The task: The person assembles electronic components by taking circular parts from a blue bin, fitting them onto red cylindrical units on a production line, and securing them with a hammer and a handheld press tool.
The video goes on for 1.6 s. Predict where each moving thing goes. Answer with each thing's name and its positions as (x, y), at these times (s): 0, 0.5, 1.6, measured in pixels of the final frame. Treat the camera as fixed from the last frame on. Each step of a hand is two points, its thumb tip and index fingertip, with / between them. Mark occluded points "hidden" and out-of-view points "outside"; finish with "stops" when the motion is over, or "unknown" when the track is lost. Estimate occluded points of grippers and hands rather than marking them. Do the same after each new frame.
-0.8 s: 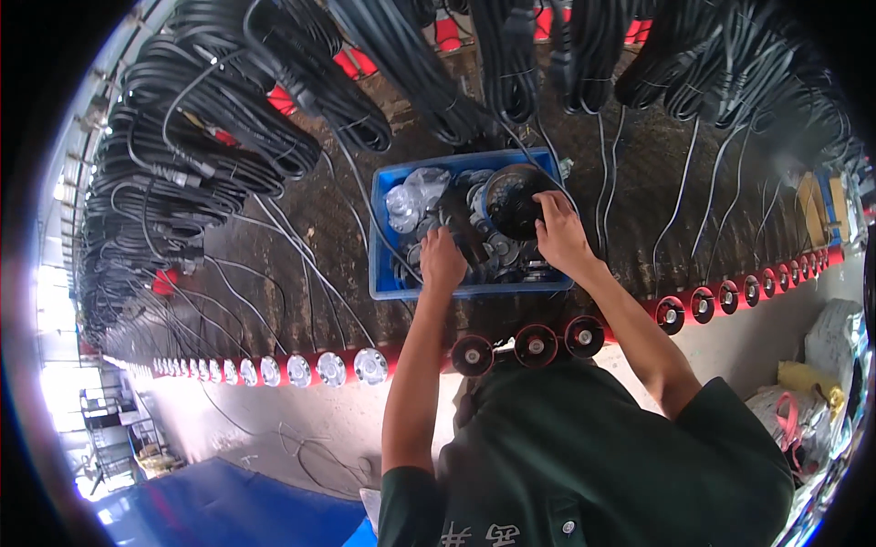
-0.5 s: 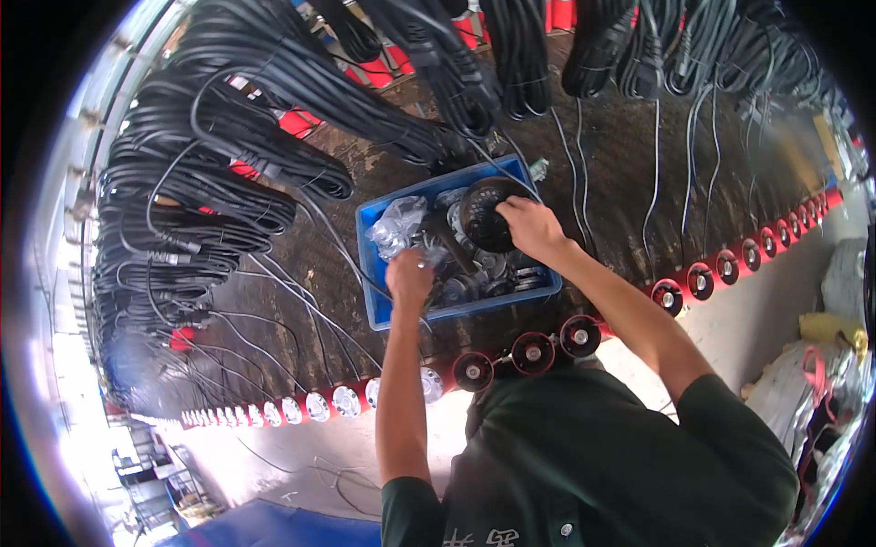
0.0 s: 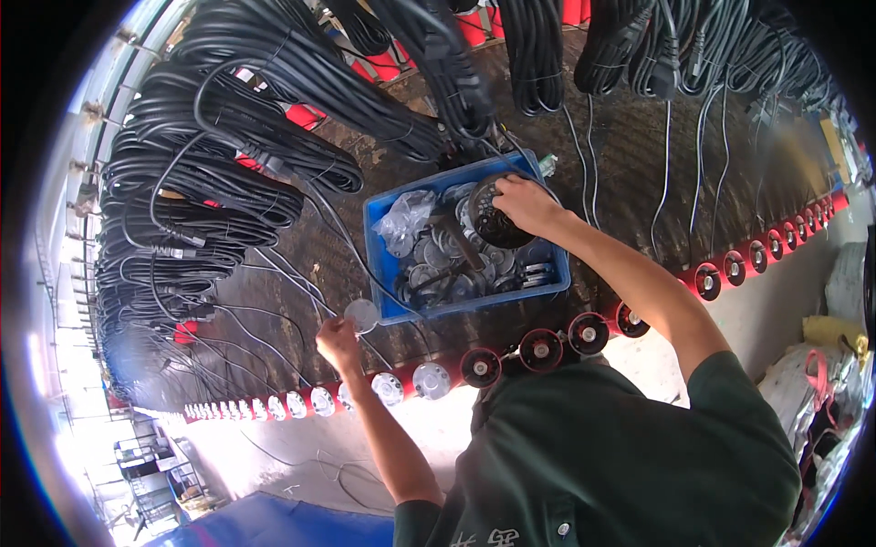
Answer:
round gray metal disc: (361, 316) (402, 330) (443, 333)
left hand: (348, 319)/(343, 319) (362, 330)/(385, 294) (463, 354)/(417, 312)
right hand: (508, 213)/(504, 214) (493, 208)/(496, 201) (484, 303)/(486, 287)

